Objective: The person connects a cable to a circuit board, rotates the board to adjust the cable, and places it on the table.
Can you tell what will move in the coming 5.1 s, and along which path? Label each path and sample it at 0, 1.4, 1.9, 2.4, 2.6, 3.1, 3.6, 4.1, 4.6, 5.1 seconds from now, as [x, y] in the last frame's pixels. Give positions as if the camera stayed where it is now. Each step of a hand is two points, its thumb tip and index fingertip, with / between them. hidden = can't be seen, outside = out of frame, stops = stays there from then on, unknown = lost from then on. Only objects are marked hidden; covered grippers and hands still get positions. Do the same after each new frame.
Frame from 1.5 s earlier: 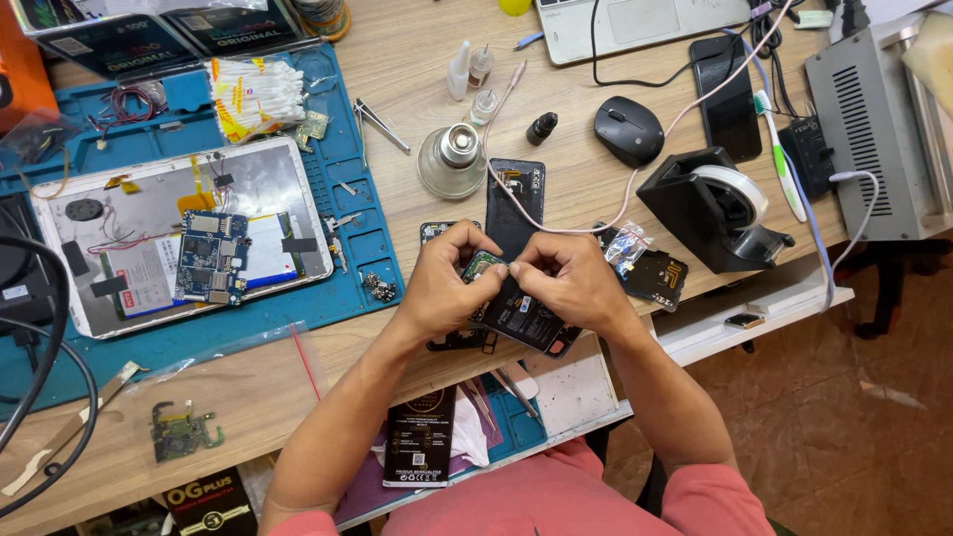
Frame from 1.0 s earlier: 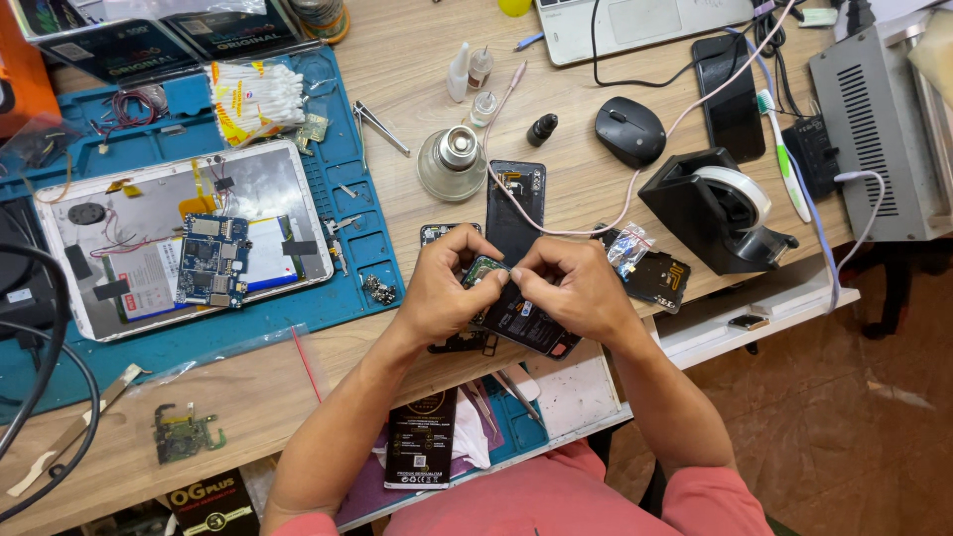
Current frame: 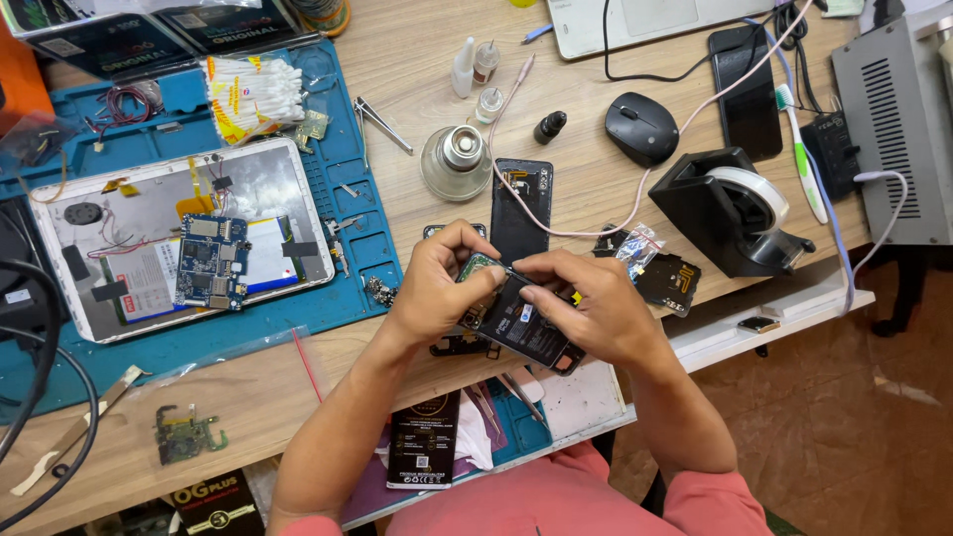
opened smartphone with green circuit board and black battery: [520, 313] [608, 291] [609, 294] [601, 294] [601, 295] [599, 297] [597, 296] [600, 296] [575, 290] [539, 330]
left hand: [493, 268]/[491, 254] [547, 296]/[553, 298] [550, 302]/[556, 302] [553, 299]/[556, 308] [554, 298]/[554, 312] [557, 303]/[550, 318] [553, 303]/[550, 318] [554, 298]/[553, 314] [505, 269]/[519, 260] [526, 266]/[529, 274]
right hand: [526, 286]/[516, 266] [671, 270]/[562, 260] [669, 271]/[567, 264] [659, 265]/[557, 266] [657, 269]/[556, 269] [652, 266]/[552, 270] [649, 266]/[550, 272] [661, 274]/[553, 272] [726, 303]/[654, 232] [563, 307]/[555, 282]

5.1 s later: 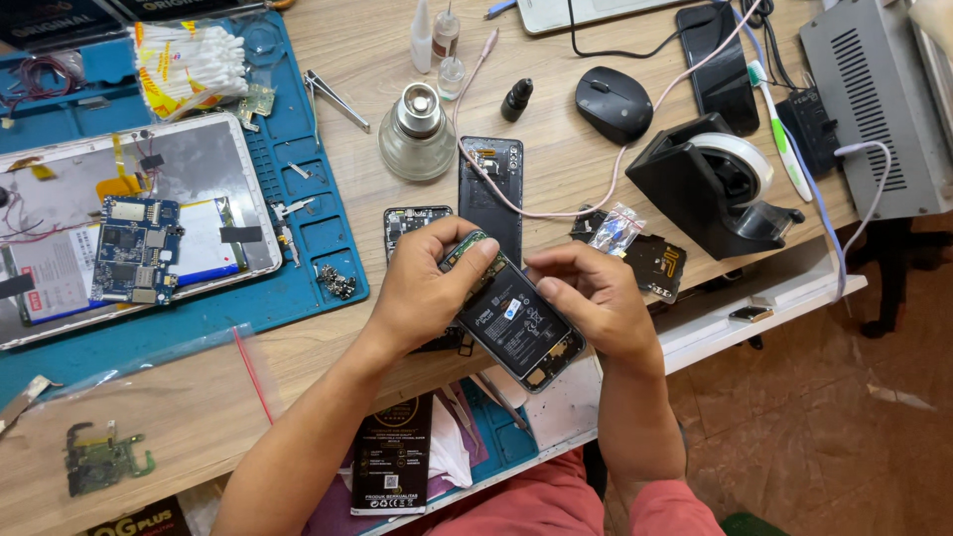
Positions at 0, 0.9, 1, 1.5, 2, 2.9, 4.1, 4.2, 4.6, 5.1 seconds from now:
opened smartphone with green circuit board and black battery: [511, 311] [520, 341] [519, 341] [520, 345] [521, 349] [517, 346] [506, 347] [505, 349] [509, 338] [515, 334]
left hand: [492, 238]/[496, 248] [502, 260]/[503, 272] [504, 260]/[504, 272] [508, 262]/[512, 274] [509, 265]/[512, 276] [506, 263]/[506, 275] [507, 275]/[512, 282] [507, 276]/[512, 283] [506, 273]/[515, 281] [513, 278]/[521, 275]
right hand: [536, 283]/[526, 257] [529, 290]/[518, 276] [529, 291]/[518, 277] [530, 294]/[524, 282] [533, 295]/[525, 285] [578, 338]/[516, 286] [528, 298]/[521, 298] [525, 301]/[520, 300] [526, 294]/[520, 290] [530, 291]/[522, 290]

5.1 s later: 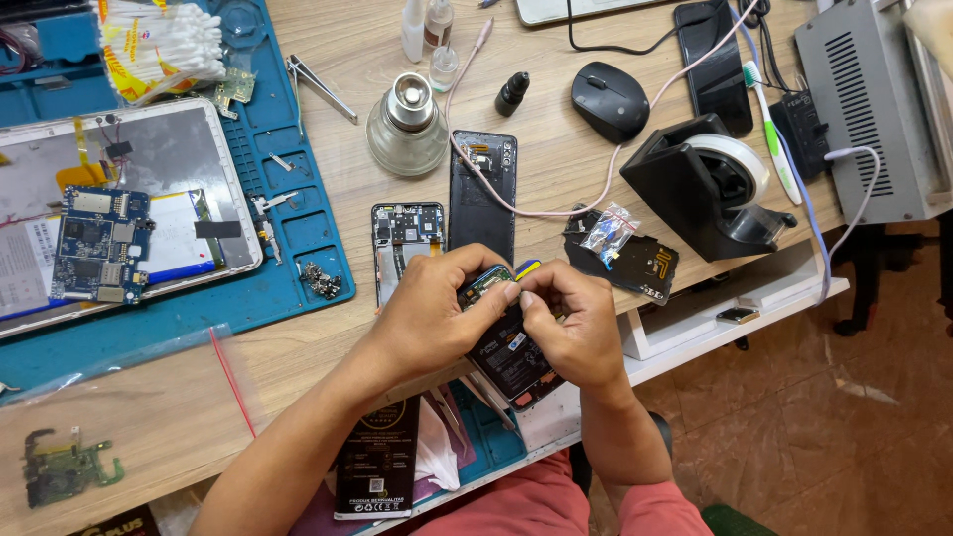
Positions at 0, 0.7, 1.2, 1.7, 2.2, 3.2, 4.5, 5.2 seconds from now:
opened smartphone with green circuit board and black battery: [509, 338] [509, 336] [510, 334] [511, 332] [517, 332] [525, 350] [518, 333] [515, 334]
right hand: [525, 293]/[516, 292] [520, 294]/[514, 295] [523, 292]/[517, 293] [522, 291]/[521, 294] [523, 288]/[516, 292] [538, 313]/[523, 294] [520, 296]/[522, 298] [521, 294]/[519, 297]

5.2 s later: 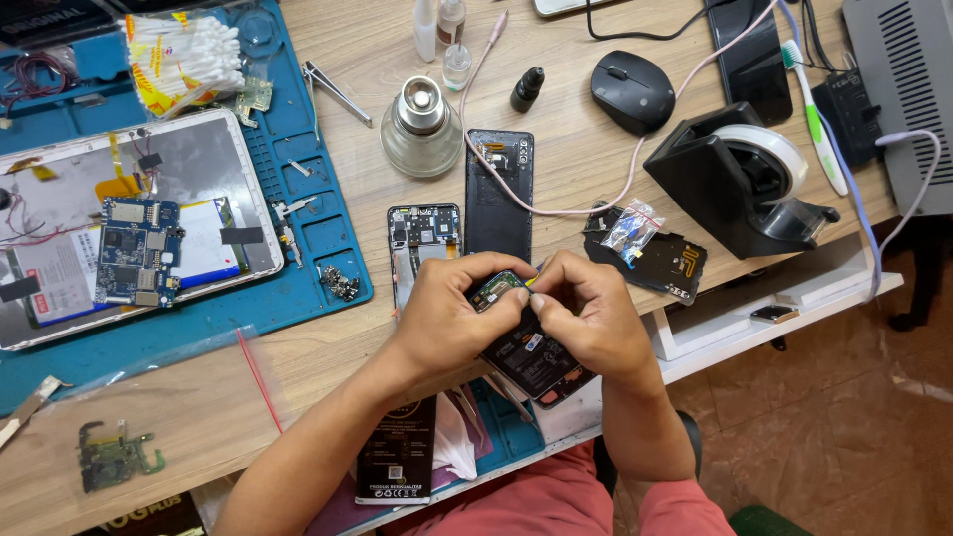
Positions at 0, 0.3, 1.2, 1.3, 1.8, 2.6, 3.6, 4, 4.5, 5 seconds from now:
opened smartphone with green circuit board and black battery: [529, 339] [529, 347] [528, 350] [528, 349] [532, 344] [534, 347] [540, 345] [520, 312] [519, 317] [518, 325]
left hand: [520, 291]/[536, 274] [513, 285]/[533, 270] [519, 286]/[529, 269] [519, 285]/[529, 267] [521, 282]/[532, 270] [520, 299]/[532, 280] [524, 284]/[531, 262] [495, 255]/[499, 238] [494, 267]/[505, 252] [494, 275]/[501, 262]
right hand: [535, 297]/[533, 300] [536, 297]/[534, 297] [529, 300]/[528, 295] [529, 297]/[526, 294] [536, 298]/[536, 298] [546, 303]/[533, 298] [551, 301]/[532, 284] [505, 401]/[525, 265] [518, 368]/[508, 268] [517, 382]/[504, 277]

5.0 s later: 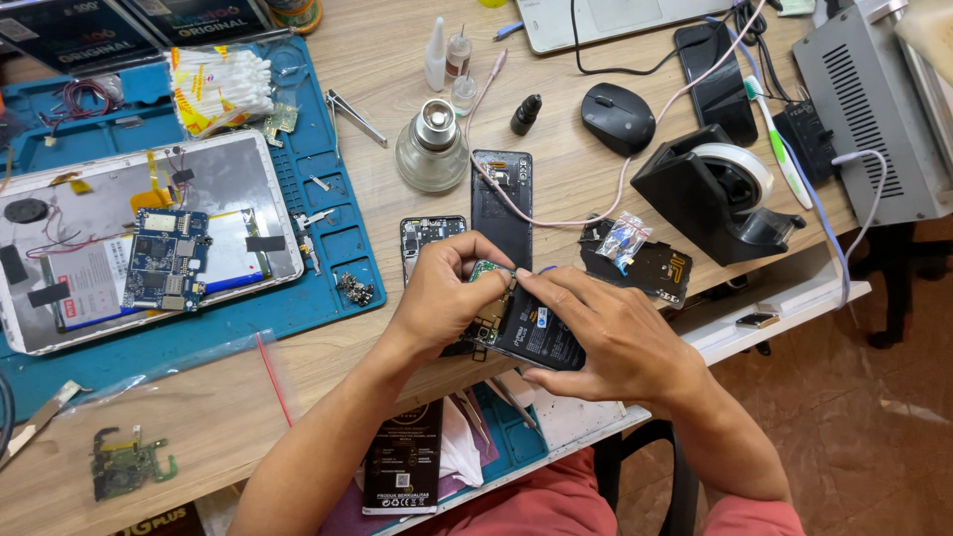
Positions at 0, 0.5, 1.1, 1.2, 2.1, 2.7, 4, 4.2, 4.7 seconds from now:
opened smartphone with green circuit board and black battery: [527, 319] [526, 318] [522, 319] [522, 321] [540, 334] stops
left hand: [503, 275]/[509, 263] [505, 275]/[509, 267] [504, 275]/[508, 265] [502, 277]/[508, 266] [507, 280]/[514, 278] [509, 282]/[516, 278] stops
right hand: [528, 371]/[515, 271] [523, 370]/[512, 274] [518, 368]/[513, 281] [521, 370]/[515, 282] [531, 396]/[514, 289] [534, 392]/[520, 287] [538, 393]/[524, 290] stops

